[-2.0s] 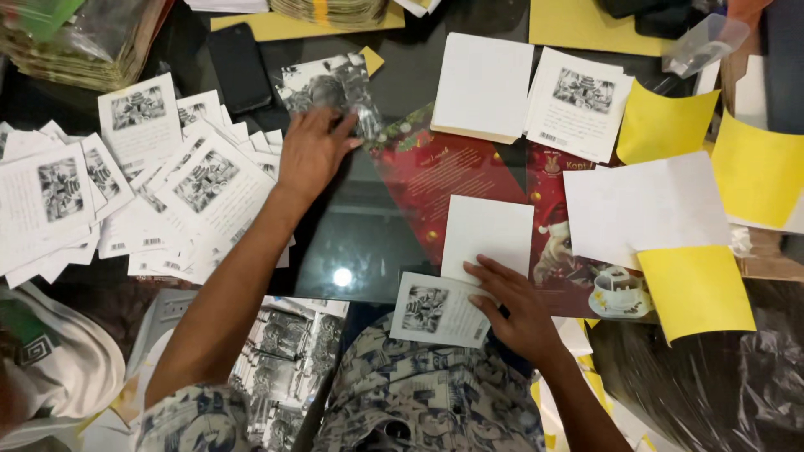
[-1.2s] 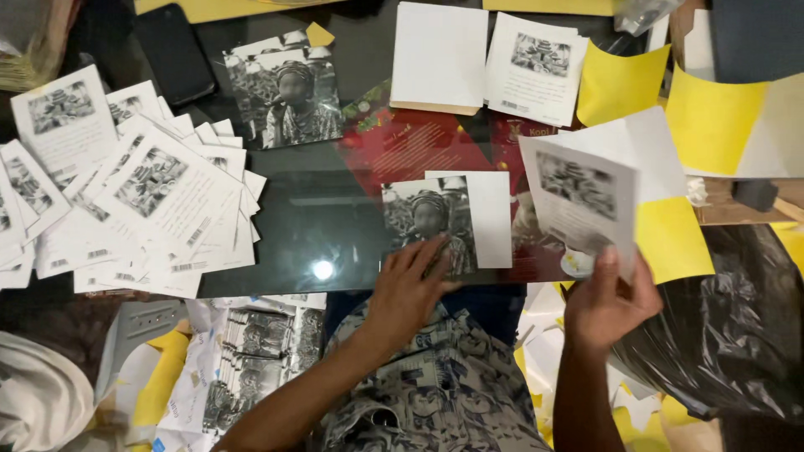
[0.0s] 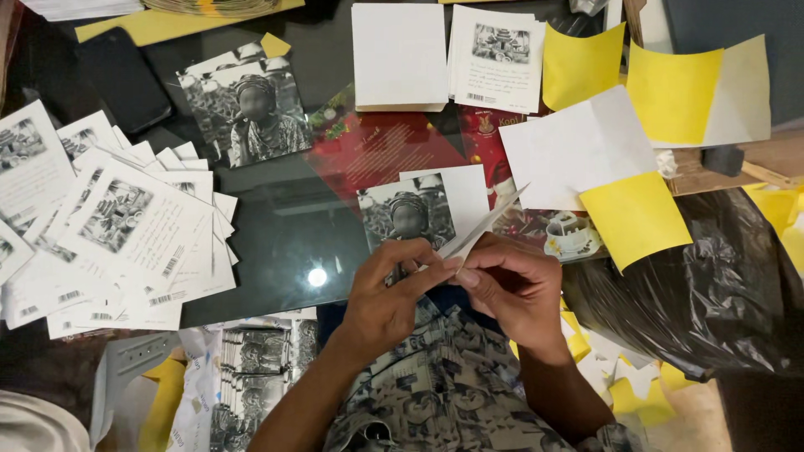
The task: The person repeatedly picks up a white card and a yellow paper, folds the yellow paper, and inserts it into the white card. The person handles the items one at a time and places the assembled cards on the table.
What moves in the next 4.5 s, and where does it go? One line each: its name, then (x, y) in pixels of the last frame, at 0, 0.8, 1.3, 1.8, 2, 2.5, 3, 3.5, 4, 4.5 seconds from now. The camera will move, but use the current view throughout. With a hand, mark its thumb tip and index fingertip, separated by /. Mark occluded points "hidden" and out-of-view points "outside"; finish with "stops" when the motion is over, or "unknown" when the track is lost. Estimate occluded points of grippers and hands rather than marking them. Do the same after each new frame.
white printed temple card: (480, 227) (477, 237) (479, 236) (459, 221) (467, 226) (468, 224) (467, 224) (424, 229) (479, 358) (442, 244)
yellow and white backing paper: hidden hidden hidden hidden hidden hidden hidden (431, 234) (464, 346) (387, 244)
left hand: (419, 274)/(451, 260) (429, 273)/(456, 258) (431, 276)/(460, 261) (425, 270)/(454, 255) (428, 272)/(449, 253) (428, 273)/(448, 254) (427, 271)/(447, 252) (401, 251)/(405, 250) (470, 312)/(435, 331) (390, 241)/(391, 214)
right hand: (459, 267)/(463, 278) (462, 265)/(464, 274) (468, 263)/(468, 270) (470, 259)/(460, 262) (466, 265)/(457, 265) (463, 264)/(457, 264) (458, 262)/(456, 262) (466, 287)/(488, 287) (537, 347)/(515, 351) (471, 244)/(516, 208)

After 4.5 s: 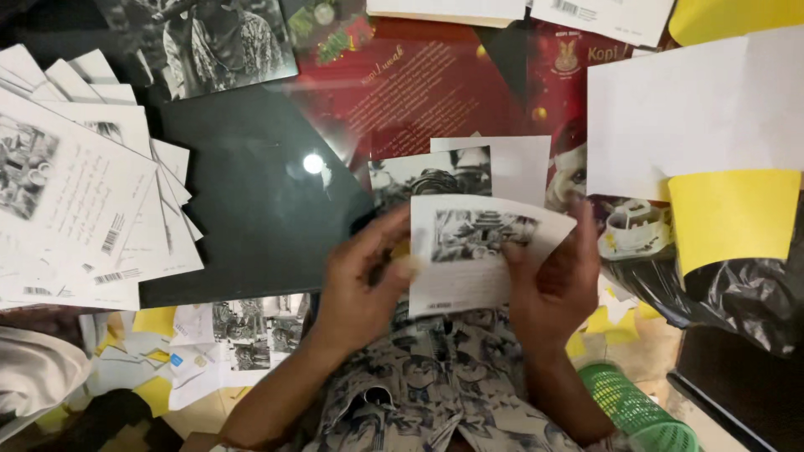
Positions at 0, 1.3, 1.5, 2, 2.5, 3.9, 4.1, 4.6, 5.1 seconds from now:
white printed temple card: (477, 255) (432, 216) (432, 219) (437, 216) (455, 269) (430, 202) (409, 204) (395, 204) (395, 221)
yellow and white backing paper: (402, 249) (391, 285) (387, 286) (377, 281) hidden (728, 113) stops
blank white sheet with yellow back: (509, 172) (509, 172) (509, 172) (509, 172) (509, 172) (495, 197) (529, 174) stops
left hand: (410, 265)/(412, 206) (368, 184)/(385, 206) (370, 187)/(385, 207) (375, 184)/(385, 210) (382, 204)/(392, 232) (441, 248)/(413, 178) (426, 255)/(390, 198) (416, 261)/(373, 198) (414, 260)/(375, 208)
right hand: (513, 244)/(587, 206) (495, 166)/(491, 178) (503, 164)/(493, 183) (491, 164)/(492, 191) (495, 174)/(491, 176) (484, 229)/(477, 190) (413, 238)/(403, 195) (381, 237)/(368, 201) (394, 257)/(370, 227)

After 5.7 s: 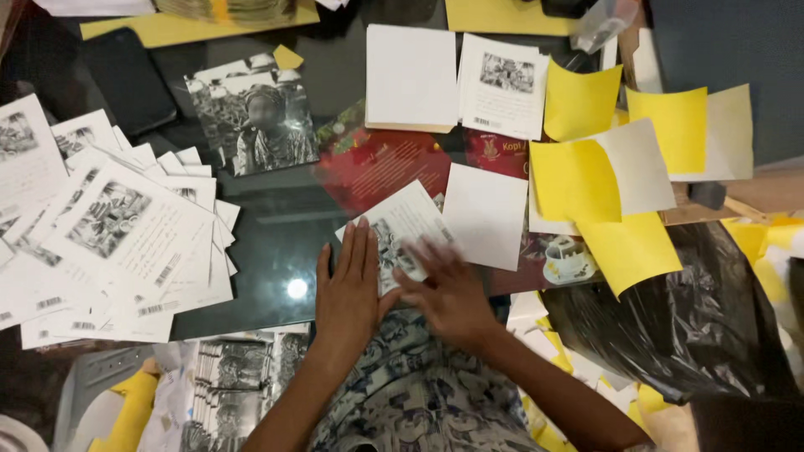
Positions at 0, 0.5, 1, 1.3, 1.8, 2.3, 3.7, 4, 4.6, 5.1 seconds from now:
white printed temple card: (398, 236) (399, 239) (185, 256) (145, 246) stops
yellow and white backing paper: (601, 173) (601, 173) (601, 173) (583, 186) (644, 287) hidden hidden hidden hidden hidden
blank white sheet with yellow back: (484, 216) (495, 215) (438, 234) stops
white printed temple card: (504, 88) (504, 88) (504, 88) (504, 88) (489, 90) (512, 221) (487, 274) (498, 257) (484, 280) (481, 284)
curled yellow backing paper: (629, 251) (629, 251) (629, 251) (635, 264) (673, 358) hidden hidden hidden hidden hidden
left hand: (407, 289)/(374, 232) (411, 299)/(408, 253) (92, 321)/(139, 277) (313, 224)/(359, 191) (491, 146)/(481, 133) (459, 241)/(475, 257) (435, 289)/(476, 279) (440, 289)/(474, 277) (448, 293)/(474, 277) (438, 297)/(475, 283)
right hand: (403, 299)/(386, 273) (455, 264)/(446, 247) (506, 212)/(541, 166) (621, 209)/(655, 193) (709, 319)/(743, 295) (557, 226)/(550, 223) (484, 290)/(474, 289) (484, 288)/(469, 280) (484, 295)/(474, 294) (480, 292)/(468, 288)

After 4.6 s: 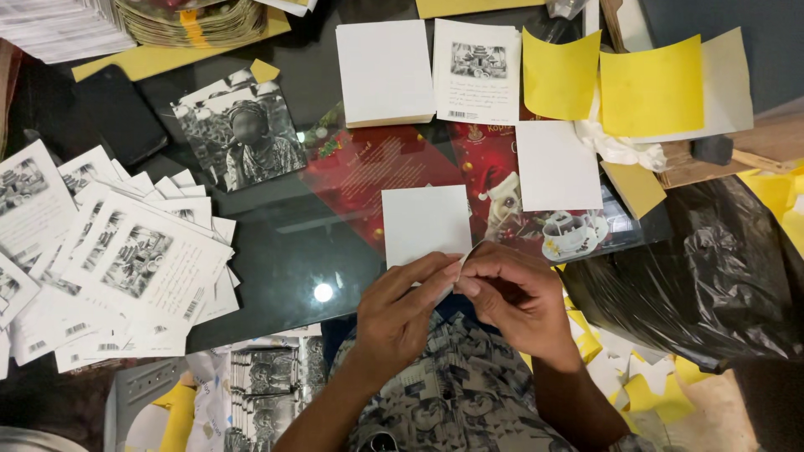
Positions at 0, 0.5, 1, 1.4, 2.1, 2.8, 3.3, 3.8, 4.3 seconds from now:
blank white sheet with yellow back: (427, 229) (427, 229) (427, 229) (427, 229) (427, 229) (427, 229) (427, 229) (416, 220) (415, 206)
white printed temple card: (457, 269) (457, 273) (463, 255) (467, 258) (457, 267) (464, 247) (564, 279) (444, 257) (427, 247)
left hand: (433, 285)/(454, 266) (425, 289)/(457, 272) (432, 288)/(457, 268) (437, 291)/(447, 266) (444, 291)/(453, 265) (492, 285)/(479, 280) (468, 251)/(475, 249) (417, 243)/(408, 222) (380, 226)/(391, 236)
right hand: (465, 283)/(457, 283) (464, 280)/(452, 278) (468, 276)/(458, 277) (464, 276)/(452, 272) (463, 270)/(455, 269) (526, 271)/(500, 258) (576, 270)/(591, 263) (481, 252)/(522, 225) (473, 215)/(474, 225)

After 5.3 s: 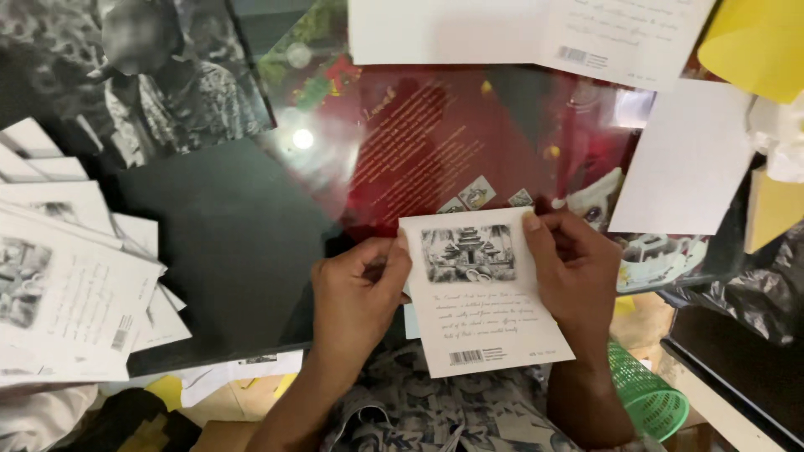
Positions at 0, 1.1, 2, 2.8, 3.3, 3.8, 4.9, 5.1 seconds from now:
white printed temple card: (482, 291) (481, 292) (499, 446) (362, 257) (411, 252) (420, 263) (414, 272) (427, 295)
white backing paper: hidden hidden hidden (435, 260) (524, 159) (695, 184) stops
left hand: (403, 242)/(415, 253) (406, 244)/(413, 252) (406, 387)/(409, 373) (402, 302)/(386, 284) (404, 303)/(460, 220) (425, 315)/(385, 269) (406, 303)/(412, 258) (387, 232)/(406, 221)
right hand: (532, 217)/(526, 236) (525, 217)/(531, 245) (538, 375)/(534, 393) (460, 279)/(488, 267) (556, 139)/(584, 125) (395, 309)/(379, 258) (439, 332)/(450, 290) (451, 345)/(437, 347)

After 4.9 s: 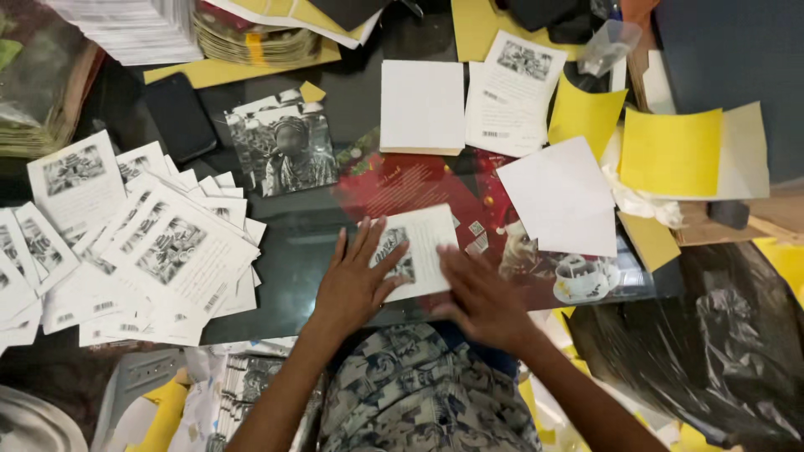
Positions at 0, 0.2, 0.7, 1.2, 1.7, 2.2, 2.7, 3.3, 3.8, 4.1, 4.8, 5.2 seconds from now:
blank white sheet with yellow back: hidden hidden hidden hidden hidden hidden hidden (449, 266) (454, 291) (458, 285) (471, 268) (506, 354)
white printed temple card: (412, 254) (421, 275) (453, 270) (416, 237) (468, 262) (472, 265) (454, 251) (446, 266) (461, 245) (460, 240) (464, 283) (550, 367)
left hand: (407, 280)/(411, 242) (396, 219)/(406, 207) (430, 297)/(409, 246) (432, 268)/(442, 250) (453, 294)/(459, 282) (456, 299)/(464, 286) (457, 301)/(471, 288) (405, 257)/(410, 253) (444, 279)/(452, 288) (450, 276)/(458, 286) (466, 294)/(460, 288) (464, 300)/(464, 287)
right hand: (431, 311)/(436, 266) (440, 324)/(429, 316) (450, 321)/(431, 316) (468, 261)/(458, 260) (468, 292)/(464, 292) (474, 296)/(466, 298) (475, 287)/(462, 289) (490, 290)/(483, 287) (469, 285)/(462, 305) (465, 285)/(464, 298) (490, 297)/(482, 284) (565, 349)/(580, 322)

